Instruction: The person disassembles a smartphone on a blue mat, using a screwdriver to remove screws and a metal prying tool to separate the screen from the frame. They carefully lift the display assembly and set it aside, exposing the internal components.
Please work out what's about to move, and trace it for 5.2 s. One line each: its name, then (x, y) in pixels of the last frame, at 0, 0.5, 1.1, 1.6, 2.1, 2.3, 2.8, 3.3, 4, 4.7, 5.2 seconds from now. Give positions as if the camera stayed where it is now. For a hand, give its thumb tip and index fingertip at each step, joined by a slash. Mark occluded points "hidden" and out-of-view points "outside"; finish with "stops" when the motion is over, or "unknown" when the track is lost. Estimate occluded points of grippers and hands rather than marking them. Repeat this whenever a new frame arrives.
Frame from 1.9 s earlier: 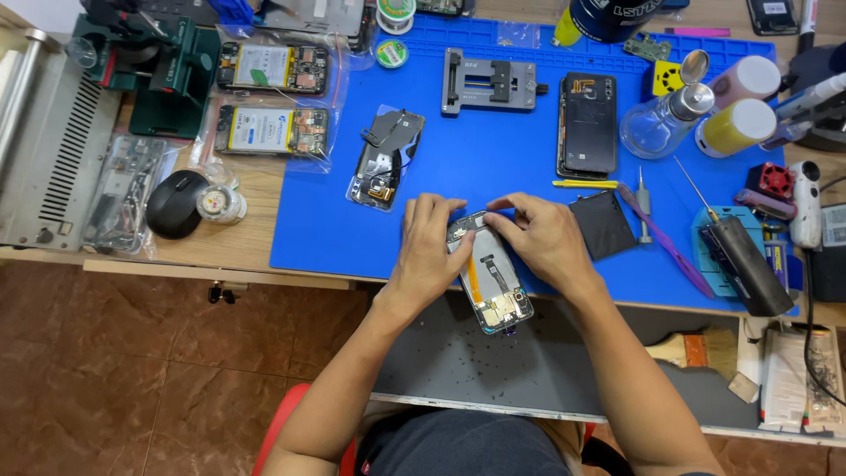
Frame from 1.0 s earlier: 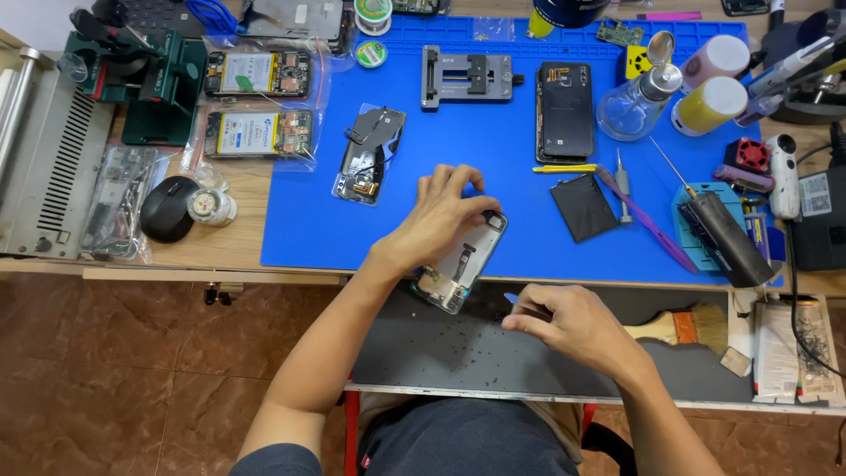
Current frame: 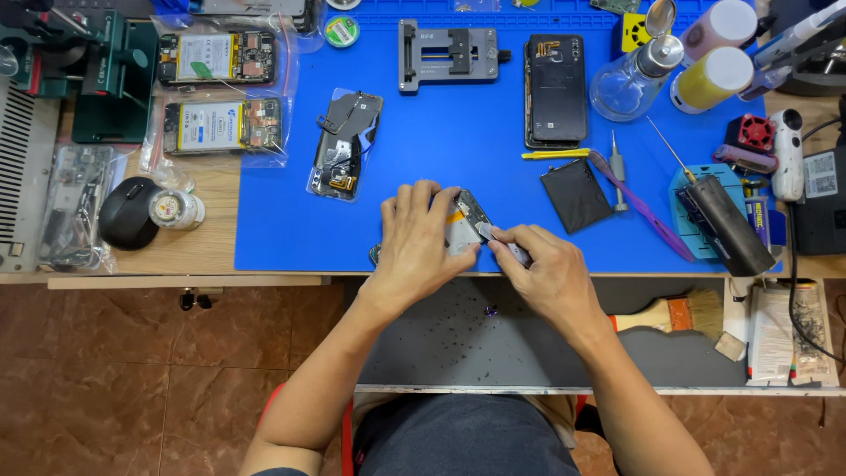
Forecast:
opened smartphone frame with orange flex cable: (443, 234) (440, 231) (425, 228) stops
flat metal prying tool: (510, 246) (509, 241) (541, 222) (515, 239) (513, 242) (513, 240) (509, 226) stops
right hand: (490, 248)/(494, 242) (490, 241)/(493, 241) (540, 226)/(533, 213) (497, 238)/(491, 227) (499, 243)/(489, 228) (499, 241)/(491, 226) (493, 223)/(487, 209) stops

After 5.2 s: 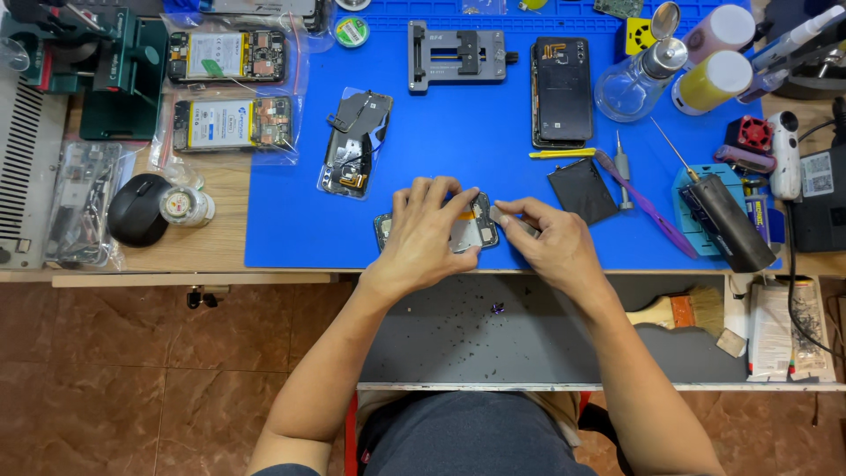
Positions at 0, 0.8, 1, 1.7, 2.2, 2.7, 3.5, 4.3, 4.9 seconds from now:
opened smartphone frame with orange flex cable: (436, 227) (436, 232) (438, 233) (459, 236) (454, 232) (455, 201) stops
flat metal prying tool: (522, 226) (546, 208) (546, 211) (556, 237) (589, 247) (562, 226) (545, 233) (506, 242) (507, 226)
left hand: (474, 252)/(475, 197) (474, 252)/(491, 235) (513, 288)/(485, 283) (454, 270)/(482, 210) (500, 282)/(500, 259) (474, 261)/(491, 242) (467, 262)/(485, 244) (478, 256)/(484, 246) (478, 256)/(482, 246)
right hand: (507, 225)/(498, 210) (520, 200)/(520, 204) (513, 203)/(515, 206) (552, 234)/(539, 215) (595, 228)/(571, 209) (531, 236)/(529, 233) (518, 226)/(515, 228) (487, 224)/(495, 230) (489, 209)/(492, 214)

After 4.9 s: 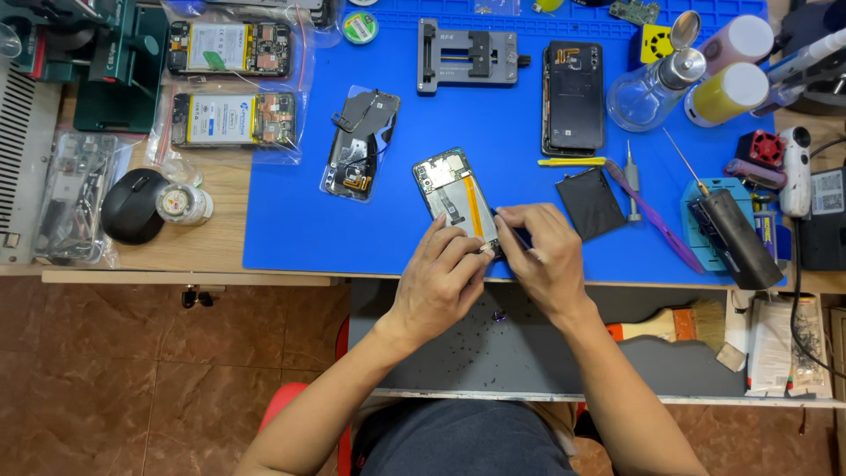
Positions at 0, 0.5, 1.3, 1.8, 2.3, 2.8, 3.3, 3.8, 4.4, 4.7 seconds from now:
opened smartphone frame with orange flex cable: (457, 209) (456, 196) (463, 216) (470, 229) (513, 216) stops
flat metal prying tool: (517, 235) (568, 239) (577, 222) (585, 207) (583, 173) (559, 155) (549, 153) stops
left hand: (485, 264)/(490, 254) (484, 250)/(490, 239) (530, 257)/(499, 193) (490, 218)/(476, 208) (505, 180)/(517, 147) (487, 179)/(497, 143) stops
right hand: (499, 217)/(502, 222) (527, 224)/(525, 209) (544, 214)/(539, 193) (550, 192)/(547, 176) (549, 157)/(545, 139) (519, 142)/(516, 133) (511, 143)/(503, 139) (513, 142)/(504, 138) stops

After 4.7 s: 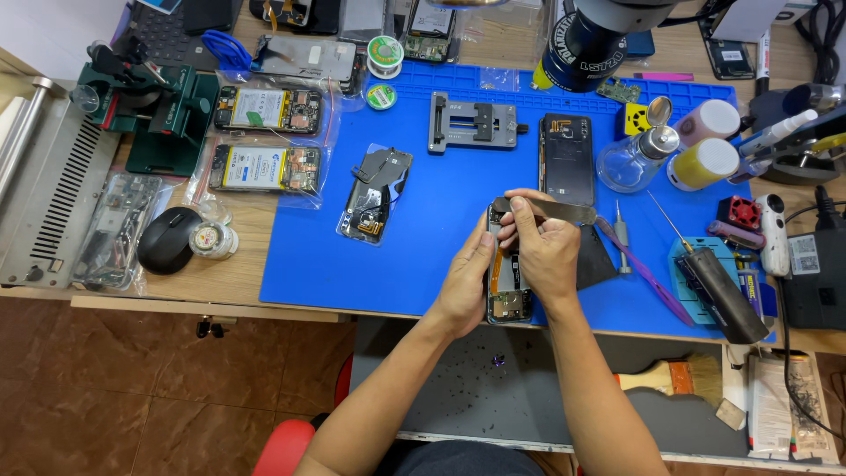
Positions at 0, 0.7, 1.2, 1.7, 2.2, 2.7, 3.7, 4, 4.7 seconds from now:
flat metal prying tool: (546, 209) (545, 210) (544, 210) (547, 211) (553, 210) (550, 207) (545, 206) (545, 209) (607, 212)
left hand: (488, 233)/(493, 201) (490, 233)/(496, 201) (490, 232)/(497, 202) (489, 231)/(497, 204) (494, 233)/(500, 199) (493, 233)/(499, 196) (492, 231)/(496, 196) (490, 233)/(495, 199) (499, 239)/(513, 211)
right hand: (516, 198)/(506, 197) (515, 201)/(504, 206) (513, 205)/(503, 207) (516, 204)/(505, 206) (526, 199)/(514, 197) (527, 199)/(514, 197) (523, 207)/(509, 207) (517, 204)/(503, 208) (579, 194)/(563, 178)

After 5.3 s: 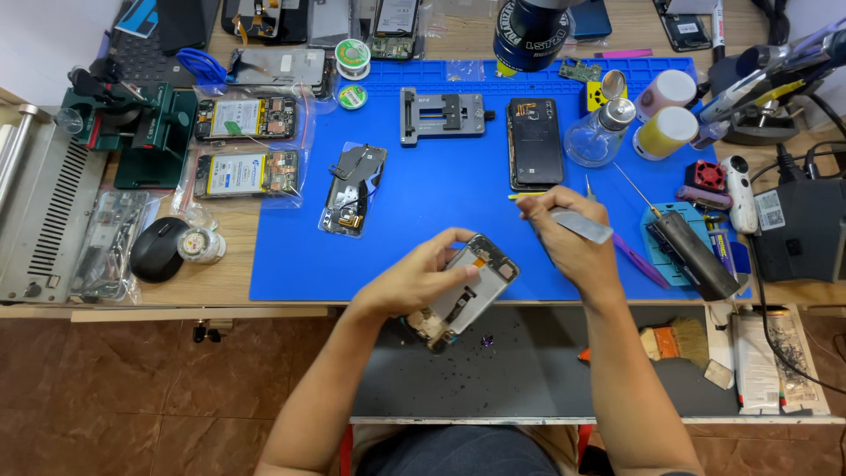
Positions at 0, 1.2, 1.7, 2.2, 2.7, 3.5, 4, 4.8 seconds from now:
opened smartphone frame with orange flex cable: (461, 292) (445, 256) (444, 251) (440, 250) (439, 249) (430, 250) stops
flat metal prying tool: (568, 218) (540, 280) (534, 269) (501, 270) (502, 278) (471, 253) (447, 229) (435, 223)
left hand: (474, 267)/(483, 244) (494, 299)/(476, 267) (474, 298)/(468, 277) (479, 296)/(467, 277) (479, 293)/(464, 275) (475, 289)/(460, 275) (474, 290)/(454, 286) (470, 291)/(451, 288)
right hand: (513, 197)/(518, 214) (514, 260)/(505, 245) (504, 259)/(500, 255) (480, 253)/(471, 248) (486, 259)/(475, 252) (455, 235)/(445, 231) (429, 215)/(418, 211) (419, 212)/(410, 208)

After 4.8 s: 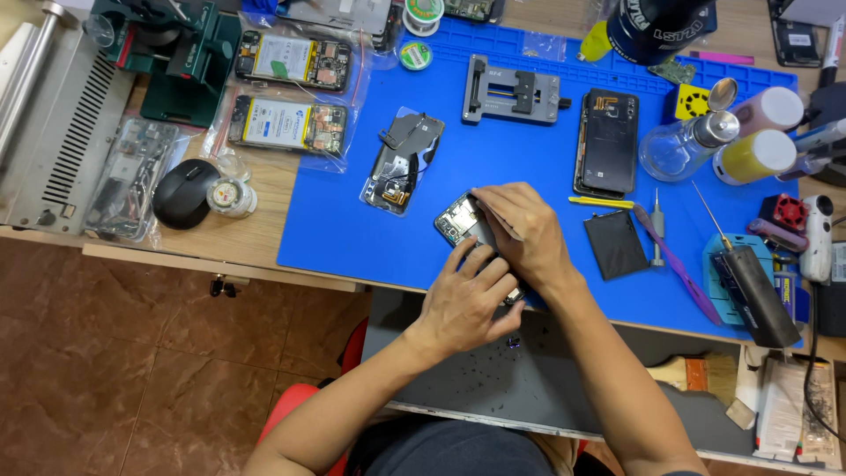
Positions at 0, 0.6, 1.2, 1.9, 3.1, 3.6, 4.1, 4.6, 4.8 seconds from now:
opened smartphone frame with orange flex cable: (481, 250) (502, 259) (503, 266) (508, 274) (523, 292) (522, 295) stops
flat metal prying tool: (497, 218) (588, 233) (583, 276) (561, 278) (580, 272) (562, 271) (562, 274) (532, 269) (535, 264)
left hand: (525, 299)/(503, 292) (473, 319)/(486, 298) (524, 282)/(498, 217) (540, 290)/(499, 224) (528, 265)/(513, 235) (527, 266)/(514, 236) (524, 274)/(483, 240) (512, 274)/(480, 244) (515, 277)/(479, 240)
right hand: (481, 202)/(472, 196) (560, 215)/(548, 209) (566, 253)/(561, 237) (553, 258)/(553, 246) (557, 245)/(555, 251) (541, 240)/(531, 239) (542, 248)/(533, 243) (504, 255)/(499, 244) (514, 248)/(501, 246)

